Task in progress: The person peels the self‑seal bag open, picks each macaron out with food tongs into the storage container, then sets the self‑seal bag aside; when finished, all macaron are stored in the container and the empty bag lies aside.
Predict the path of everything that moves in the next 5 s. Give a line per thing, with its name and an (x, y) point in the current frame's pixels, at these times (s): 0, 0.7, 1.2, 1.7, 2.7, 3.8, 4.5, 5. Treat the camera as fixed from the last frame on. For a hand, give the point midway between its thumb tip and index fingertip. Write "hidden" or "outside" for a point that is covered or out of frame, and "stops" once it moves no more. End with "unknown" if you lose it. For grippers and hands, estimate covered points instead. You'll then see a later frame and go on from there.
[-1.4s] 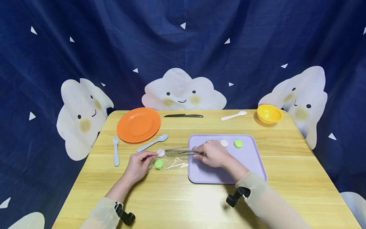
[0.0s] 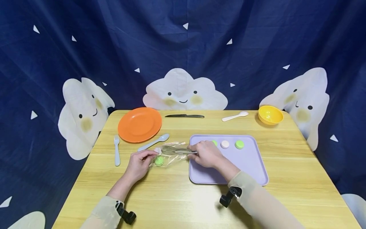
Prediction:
metal food tongs: (181, 151) (181, 153) (178, 153) (173, 152) (178, 153) (232, 152) (250, 157) (222, 153)
pale pink macaron: (158, 151) (158, 151) (158, 151) (156, 151) (162, 152) (209, 148) (228, 155) (228, 155)
left hand: (155, 156) (150, 155) stops
right hand: (185, 154) (186, 157) (184, 157) (180, 156) (186, 156) (238, 156) (258, 162) (230, 158)

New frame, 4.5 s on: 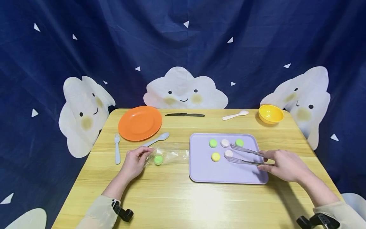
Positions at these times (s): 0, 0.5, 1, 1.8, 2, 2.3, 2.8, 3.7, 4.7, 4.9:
metal food tongs: (250, 156) (222, 152) (199, 152) (180, 152) (178, 154) (174, 157) (173, 158) (207, 150) (263, 158) (263, 159)
green macaron: (158, 160) (158, 160) (158, 160) (158, 160) (158, 160) (158, 158) (158, 158) (189, 149) (242, 151) (242, 153)
right hand: (258, 161) (229, 157) (204, 156) (185, 156) (182, 158) (181, 162) (182, 165) (215, 157) (271, 164) (270, 166)

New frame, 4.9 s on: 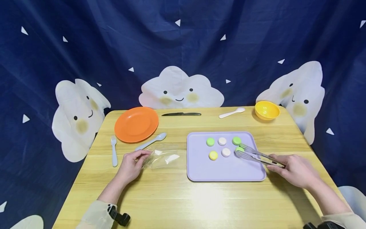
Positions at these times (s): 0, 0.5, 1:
metal food tongs: (260, 156) (263, 154) (281, 143)
right hand: (268, 163) (269, 161) (284, 152)

